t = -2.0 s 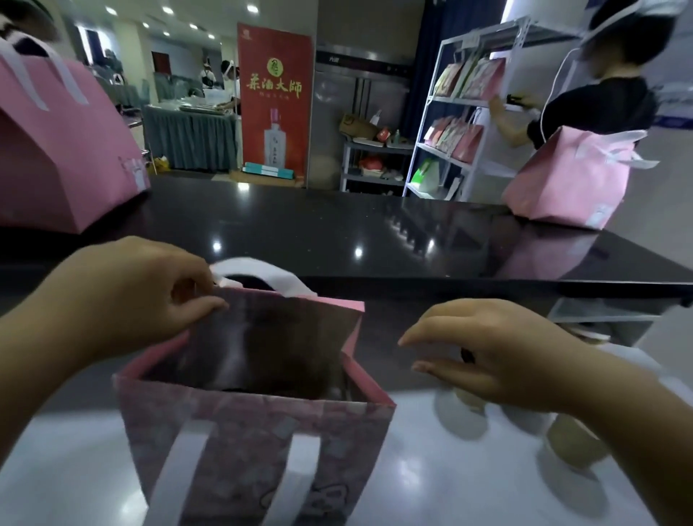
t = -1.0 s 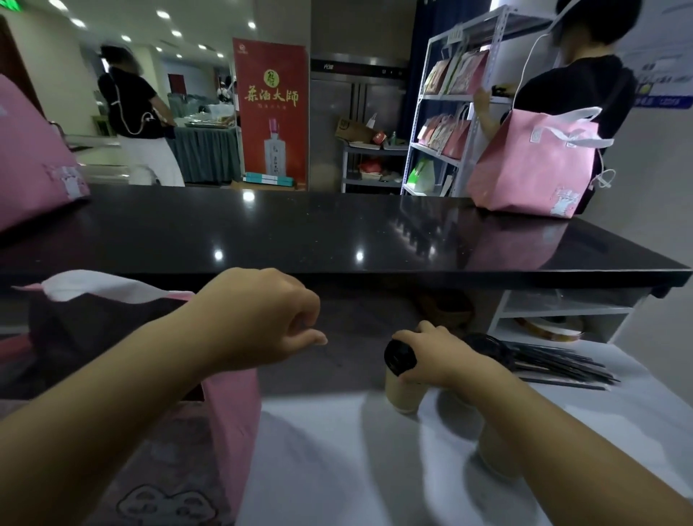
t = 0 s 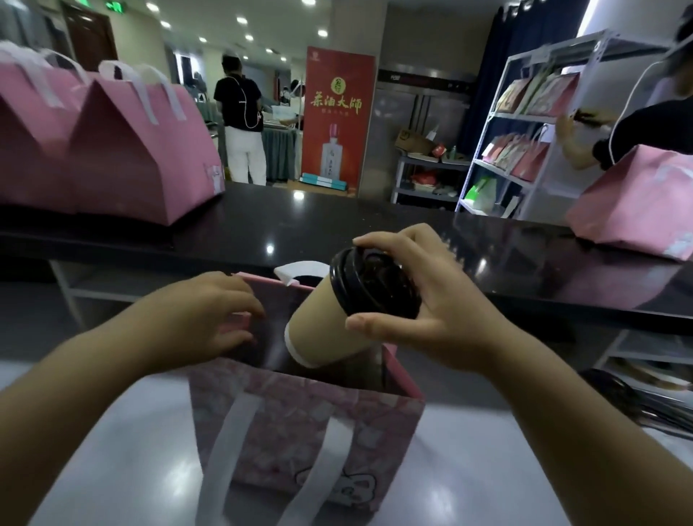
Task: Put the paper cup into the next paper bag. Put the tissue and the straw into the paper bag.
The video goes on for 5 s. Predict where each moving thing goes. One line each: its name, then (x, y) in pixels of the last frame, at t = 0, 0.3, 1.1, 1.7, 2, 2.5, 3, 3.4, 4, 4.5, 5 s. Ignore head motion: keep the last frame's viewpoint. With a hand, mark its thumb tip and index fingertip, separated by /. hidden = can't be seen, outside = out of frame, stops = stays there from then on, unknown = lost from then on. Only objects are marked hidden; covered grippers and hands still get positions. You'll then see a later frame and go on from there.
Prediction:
pink cat-print bag with white handles: (303, 412) (306, 414) (312, 416) (316, 415) (312, 419) (324, 403) stops
paper cup with black lid: (344, 309) (328, 343) (334, 410) (335, 416) (338, 432) hidden hidden hidden hidden hidden hidden
left hand: (252, 341)/(270, 316) (246, 365)/(278, 292) (241, 410)/(267, 272) (240, 411)/(264, 273) (242, 410)/(268, 271) (251, 345)/(269, 286) (468, 387)/(442, 346) outside outside outside outside
right hand: (354, 325)/(352, 242) (319, 376)/(296, 297) (344, 419)/(293, 377) (341, 422)/(291, 386) (340, 429)/(297, 402) (322, 383)/(292, 367) (547, 401)/(522, 367) outside outside outside outside

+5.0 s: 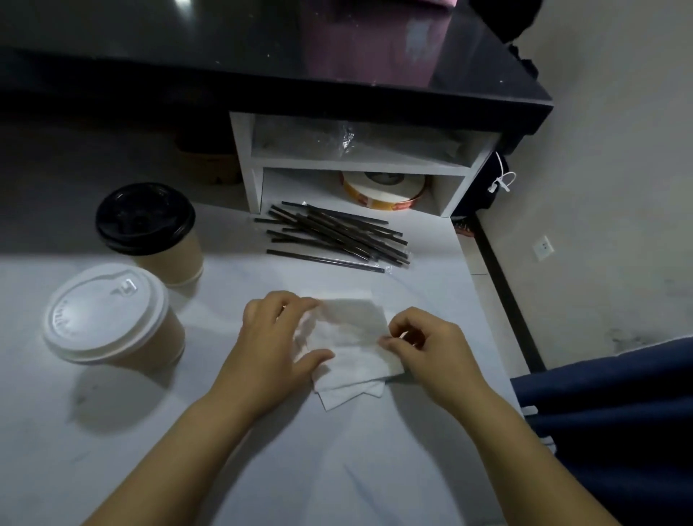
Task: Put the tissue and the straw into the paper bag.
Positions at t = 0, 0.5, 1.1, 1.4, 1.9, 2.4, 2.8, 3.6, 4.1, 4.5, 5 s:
white tissue: (352, 347) (329, 369) (336, 366) (339, 358) (326, 345) (313, 340) (304, 333) outside hidden hidden hidden
wrapped black straw: (327, 261) (327, 261) (327, 261) (327, 261) (327, 261) (315, 255) (323, 247) (44, 201) hidden hidden hidden
left hand: (332, 353)/(321, 303) (290, 343)/(300, 341) (308, 337)/(311, 336) (319, 334)/(321, 331) (310, 324)/(309, 289) (298, 311)/(294, 314) (289, 307)/(291, 304) outside unknown
right hand: (381, 338)/(388, 339) (369, 331)/(380, 324) (372, 334)/(385, 334) (372, 346)/(389, 343) (367, 272)/(371, 267) (365, 263)/(359, 256) (371, 242)/(366, 247) (168, 229)/(154, 219) unknown

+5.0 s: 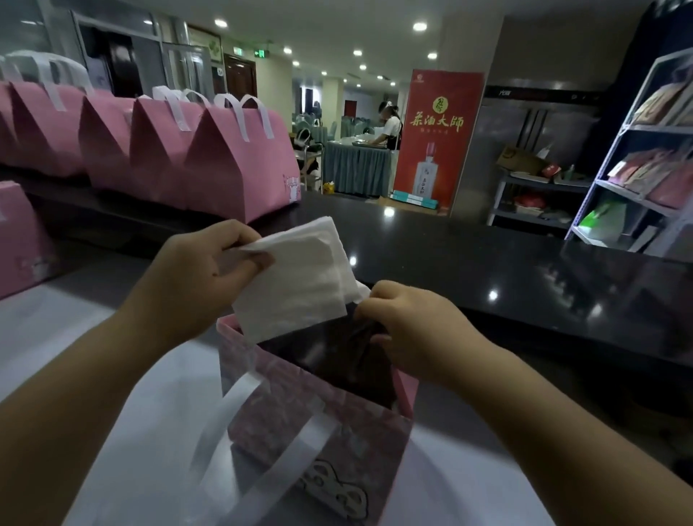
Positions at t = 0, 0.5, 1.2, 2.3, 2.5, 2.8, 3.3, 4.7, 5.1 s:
pink cat-print bag with white handles: (319, 418) (319, 418) (319, 418) (312, 399) (313, 404) (314, 409) (302, 404) (305, 403) (297, 402)
white tissue: (295, 280) (301, 273) (334, 337) hidden hidden hidden hidden hidden hidden
left hand: (267, 257)/(269, 253) (284, 256)/(286, 254) (278, 318)/(293, 305) (254, 355)/(277, 314) (267, 341)/(291, 324) (270, 348)/(287, 334) (263, 342)/(269, 315) (312, 337)/(320, 319) (287, 332)/(293, 324)
right hand: (367, 332)/(346, 311) (328, 303)/(373, 264) (357, 315)/(360, 316) (363, 387)/(363, 383) (376, 379)/(371, 353) (376, 387)/(369, 357) (373, 371)/(381, 344) (327, 339)/(347, 335) (348, 354)/(373, 357)

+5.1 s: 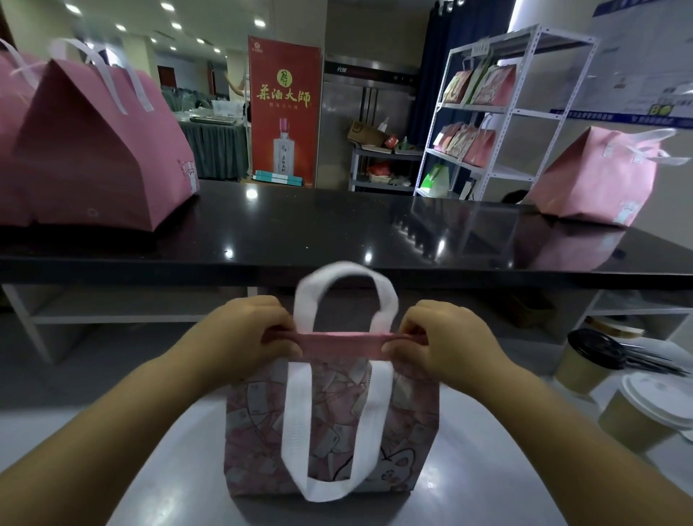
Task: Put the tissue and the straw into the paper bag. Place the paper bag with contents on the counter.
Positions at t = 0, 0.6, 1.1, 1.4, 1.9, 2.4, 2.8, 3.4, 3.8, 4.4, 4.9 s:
pink cat-print bag with white handles: (334, 414) (332, 416) (331, 353) (319, 269) (313, 173) (278, 190) (264, 191) (211, 169) stops
left hand: (303, 345)/(302, 334) (257, 355)/(269, 344) (198, 284)/(236, 256) (175, 160)/(191, 118) (161, 59)/(161, 30) (236, 155)/(231, 147) (220, 182)/(225, 149) (160, 157)/(157, 136) (146, 166)/(138, 143) outside outside
right hand: (381, 344)/(399, 338) (421, 351)/(407, 347) (435, 265)/(425, 256) (435, 156)/(425, 140) (405, 39)/(399, 26) (281, 119)/(283, 104) (305, 199)/(292, 169) (238, 176)/(237, 157) (226, 169)/(236, 154) (81, 331)/(92, 301) outside

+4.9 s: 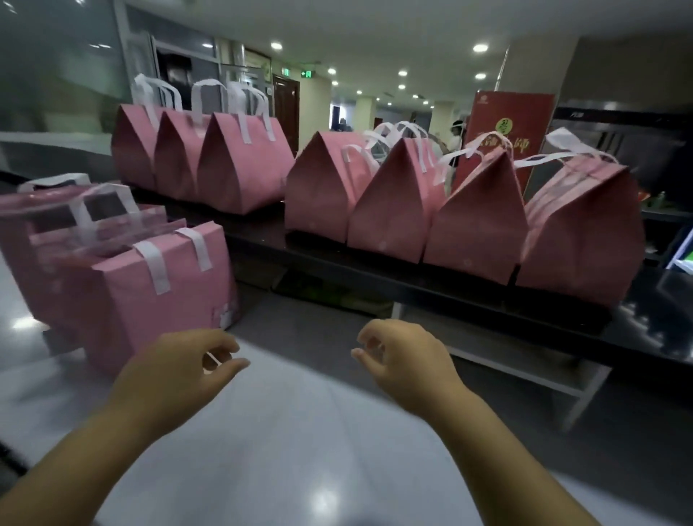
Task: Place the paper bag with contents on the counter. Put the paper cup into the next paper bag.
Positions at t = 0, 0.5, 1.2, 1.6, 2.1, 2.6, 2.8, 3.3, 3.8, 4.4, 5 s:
pink cat-print bag with white handles: (157, 298) (157, 298) (178, 322) (180, 332) (219, 341) (358, 425) outside outside outside outside outside
left hand: (248, 367)/(239, 359) (79, 260)/(86, 244) (131, 274)/(132, 268) (167, 281)/(184, 271) (149, 287)/(157, 269) (277, 345)/(284, 332) (411, 414)/(418, 395) outside outside outside unknown
right hand: (349, 346)/(355, 336) (146, 298)/(160, 288) (186, 285)/(181, 260) (193, 299)/(202, 287) (277, 307)/(267, 303) (488, 399)/(474, 389) outside outside outside outside outside

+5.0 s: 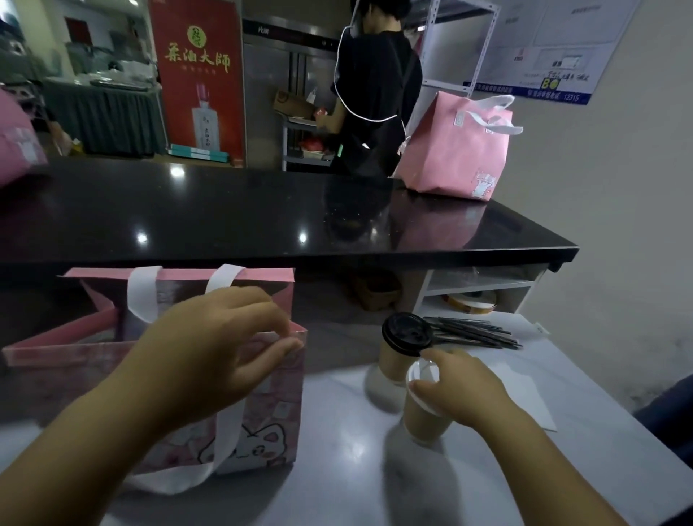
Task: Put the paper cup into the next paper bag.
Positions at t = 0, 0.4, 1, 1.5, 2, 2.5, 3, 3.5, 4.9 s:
pink cat-print bag with white handles: (173, 380) (173, 380) (171, 390) (180, 401) (176, 391) (179, 396) (190, 393) stops
paper cup with white lid: (430, 401) (378, 261) (120, 282) (158, 336) (151, 367) (160, 381) (120, 352) hidden hidden
paper cup with black lid: (403, 345) (403, 345) (403, 345) (403, 345) (403, 345) (403, 345) (403, 345) (403, 345) (292, 214)
left hand: (303, 352)/(291, 346) (188, 314)/(191, 298) (73, 338)/(105, 323) (70, 364)/(99, 272) (53, 410)/(87, 274) (73, 394)/(86, 275) (56, 356)/(71, 303) (211, 328)/(217, 304) (155, 303)/(144, 299)
right hand: (412, 376)/(421, 347) (390, 247)/(397, 205) (173, 242)/(165, 217) (143, 367)/(112, 319) (148, 389)/(106, 345) (159, 400)/(122, 363) (130, 341)/(105, 321) (318, 311)/(318, 286) (300, 195)/(300, 144)

